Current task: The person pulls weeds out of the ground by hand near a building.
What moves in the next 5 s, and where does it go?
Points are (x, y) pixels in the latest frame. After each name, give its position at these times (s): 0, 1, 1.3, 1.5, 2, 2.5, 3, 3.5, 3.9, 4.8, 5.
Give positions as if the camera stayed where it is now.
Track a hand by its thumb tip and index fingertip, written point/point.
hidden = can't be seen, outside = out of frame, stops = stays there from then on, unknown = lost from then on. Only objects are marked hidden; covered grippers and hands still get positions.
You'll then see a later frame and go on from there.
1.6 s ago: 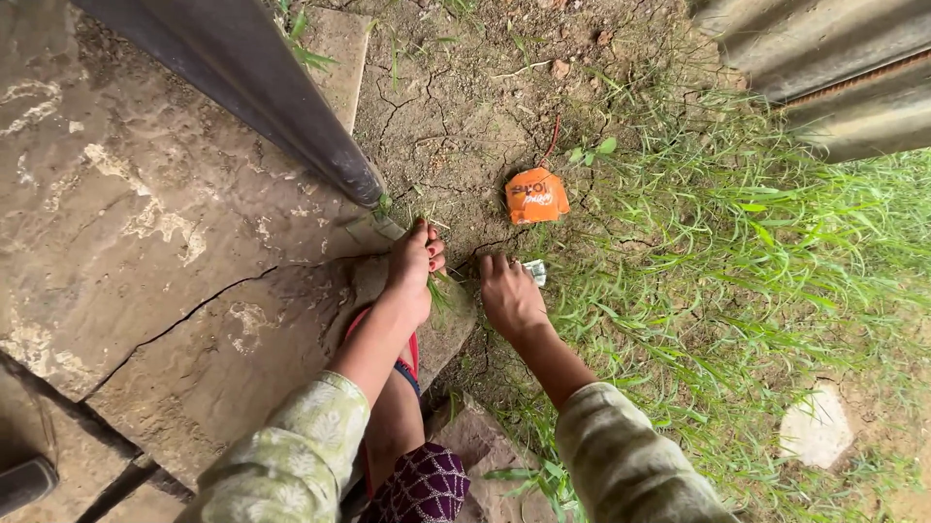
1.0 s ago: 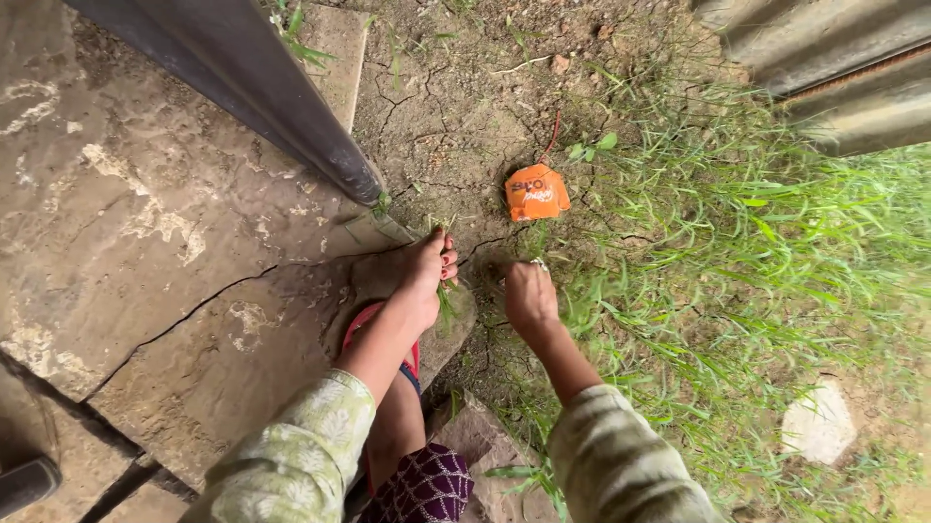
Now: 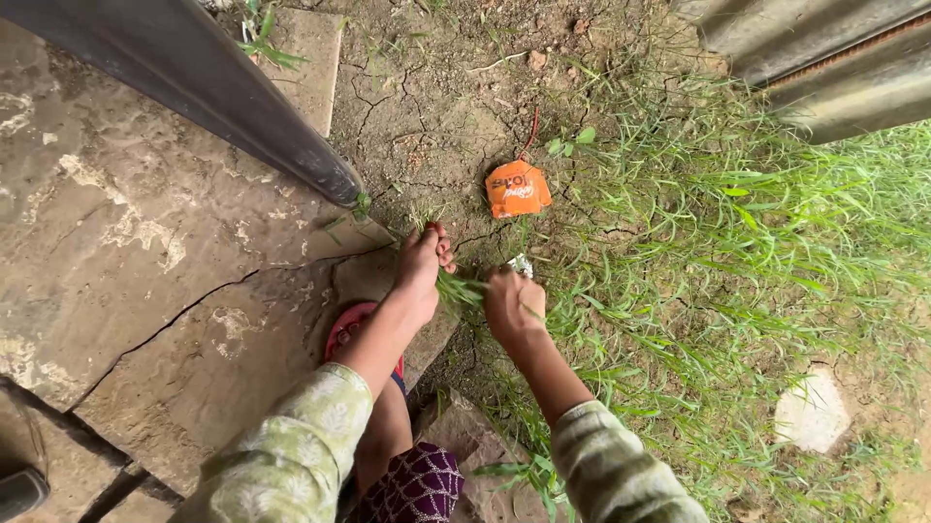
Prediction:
orange plastic wrapper: (516, 189) (516, 189) (515, 177) (496, 191) hidden hidden hidden hidden hidden hidden hidden
thick bunch of green grass weeds: (454, 286) (457, 284) (448, 292) (443, 297) (438, 291) (444, 287) (438, 298) (447, 295) (448, 297) (412, 286) (414, 288)
left hand: (433, 229)/(444, 235) (432, 232)/(448, 236) (432, 238)/(443, 246) (437, 242)/(452, 252) (432, 243)/(448, 250) (431, 241)/(445, 246) (431, 241)/(439, 249) (436, 221)/(456, 221) (444, 210)/(463, 212) (376, 207)/(391, 224) (377, 213)/(391, 228)
right hand: (490, 288)/(495, 295) (511, 233)/(510, 240) (516, 246)/(512, 188) (512, 244)/(517, 186) unknown

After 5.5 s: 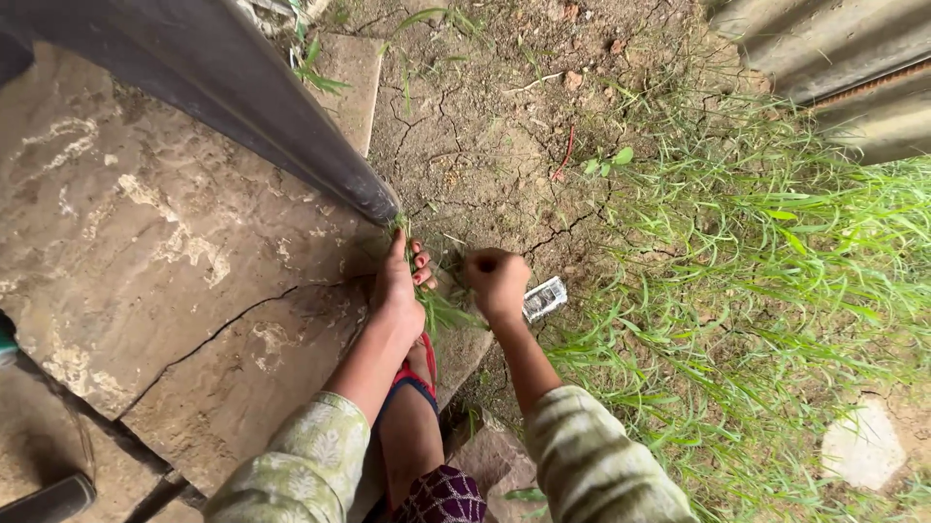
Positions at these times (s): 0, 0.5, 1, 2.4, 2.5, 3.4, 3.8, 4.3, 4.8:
thick bunch of green grass weeds: (435, 304) (453, 294) (476, 318) (482, 299) (474, 294) (501, 299) (477, 283) (480, 292) (503, 291)
left hand: (401, 231)/(416, 251) (429, 243)/(444, 257) (467, 252)/(475, 269) (458, 235)/(471, 253) (457, 233)/(469, 252) (496, 235)/(507, 249) (455, 234)/(471, 241) (475, 241)/(490, 239) (482, 245)/(497, 245)
right hand: (469, 268)/(470, 259) (477, 295)/(480, 277) (550, 274)/(545, 261) (541, 183)/(541, 174) (533, 183)/(534, 175) (512, 240)/(508, 234) (516, 219)/(527, 212) (517, 233)/(518, 236) (557, 224)/(561, 194)

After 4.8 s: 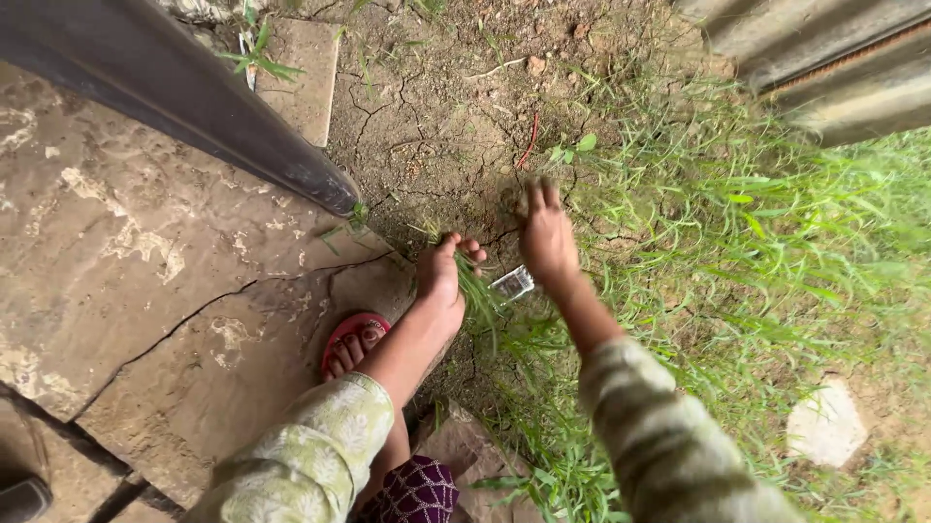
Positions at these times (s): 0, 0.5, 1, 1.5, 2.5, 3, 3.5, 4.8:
thick bunch of green grass weeds: (471, 283) (472, 289) (489, 297) (495, 308) (487, 284) (517, 300) (516, 303) (826, 410)
left hand: (449, 237)/(464, 237) (454, 233)/(463, 237) (484, 218)/(496, 229) (483, 225)/(501, 239) (457, 208)/(465, 227) (490, 221)/(490, 235) (491, 225)/(491, 241) (717, 266)/(722, 298)
right hand: (526, 214)/(529, 183) (550, 195)/(554, 180) (499, 230)/(488, 234) (509, 246)/(535, 205) (470, 314)/(486, 341) (505, 338)/(505, 338) (530, 336)/(527, 342) (723, 372)/(734, 345)

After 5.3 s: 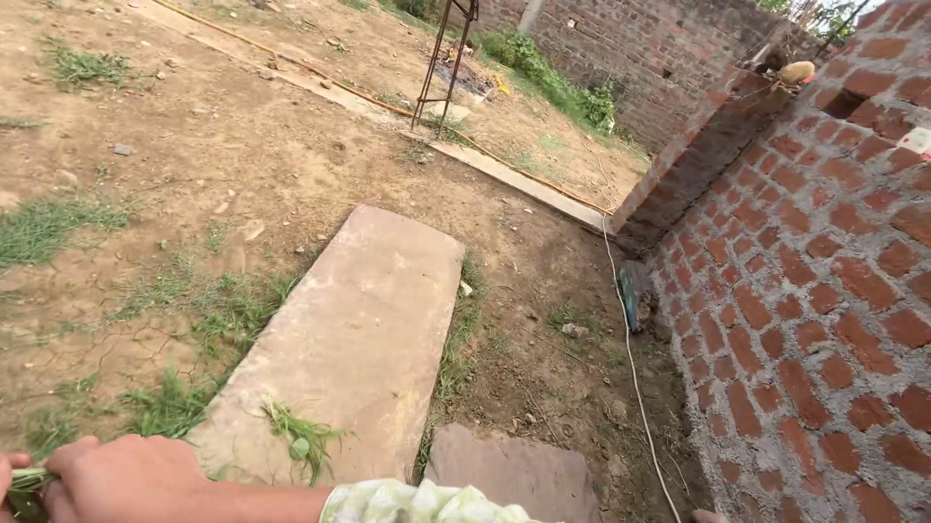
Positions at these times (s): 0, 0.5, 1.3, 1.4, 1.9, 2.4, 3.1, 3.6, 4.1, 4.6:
thick bunch of green grass weeds: (29, 482) (282, 368) (330, 355) (331, 352) (331, 359) (330, 356) (384, 390) (384, 390) (384, 390) hidden
right hand: (48, 494)/(67, 489) (297, 362)/(303, 361) (336, 361)/(330, 352) (334, 364)/(326, 352) (331, 376)/(327, 356) (321, 394)/(320, 371) (199, 478)/(176, 454) outside outside outside

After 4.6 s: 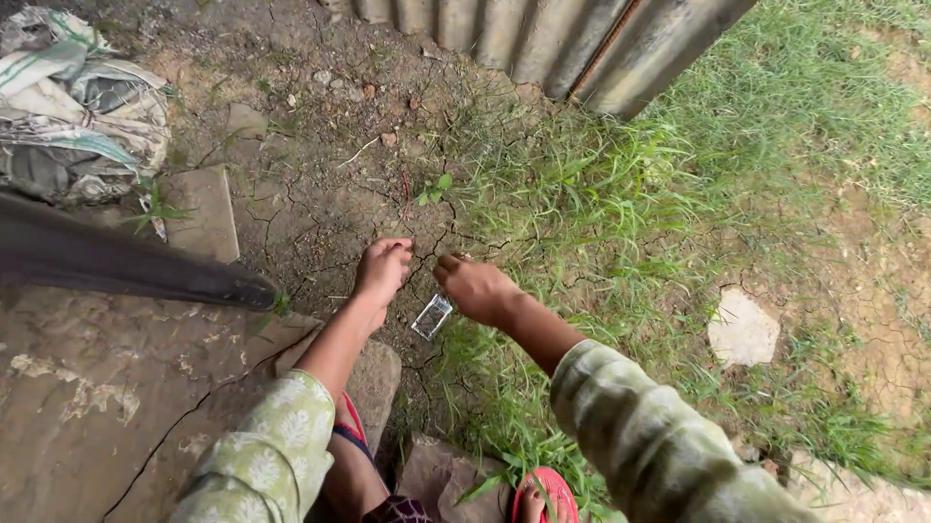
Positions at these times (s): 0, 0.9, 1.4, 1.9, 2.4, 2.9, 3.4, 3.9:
small bunch of green grass weeds: hidden hidden hidden (404, 250) (385, 248) (384, 280) (378, 273) (387, 241)
left hand: (401, 254)/(409, 244) (395, 245)/(410, 247) (398, 247)/(413, 244) (401, 226)/(408, 226) (365, 234)/(376, 230) (372, 242)/(384, 240) (355, 223)/(375, 229) (366, 208)/(383, 217)
right hand: (455, 281)/(440, 270) (445, 254)/(452, 251) (415, 240)/(413, 255) (410, 230)/(404, 241) (404, 219)/(406, 217) (445, 232)/(453, 226) (397, 239)/(398, 243) (394, 220)/(386, 220)

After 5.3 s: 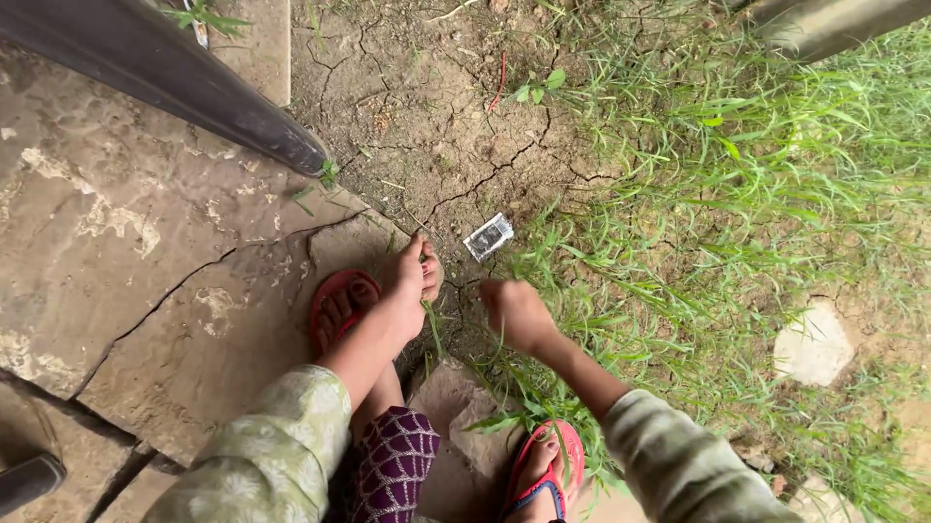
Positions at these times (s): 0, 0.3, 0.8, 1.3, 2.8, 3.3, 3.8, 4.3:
small bunch of green grass weeds: (432, 317) (464, 311) (430, 293) (461, 322) (456, 293) (436, 327) (448, 355) (403, 320)
left hand: (418, 236)/(432, 256) (478, 240)/(497, 242) (399, 227)/(409, 234) (468, 248)/(477, 257) (449, 216)/(461, 223) (430, 263)/(435, 268) (450, 294)/(459, 307) (378, 258)/(375, 261)
right hand: (489, 293)/(486, 301) (489, 242)/(474, 259) (494, 277)/(506, 280) (490, 244)/(485, 258) (464, 222)/(456, 213) (464, 321)/(481, 330) (457, 302)/(456, 313) (439, 337)/(469, 341)

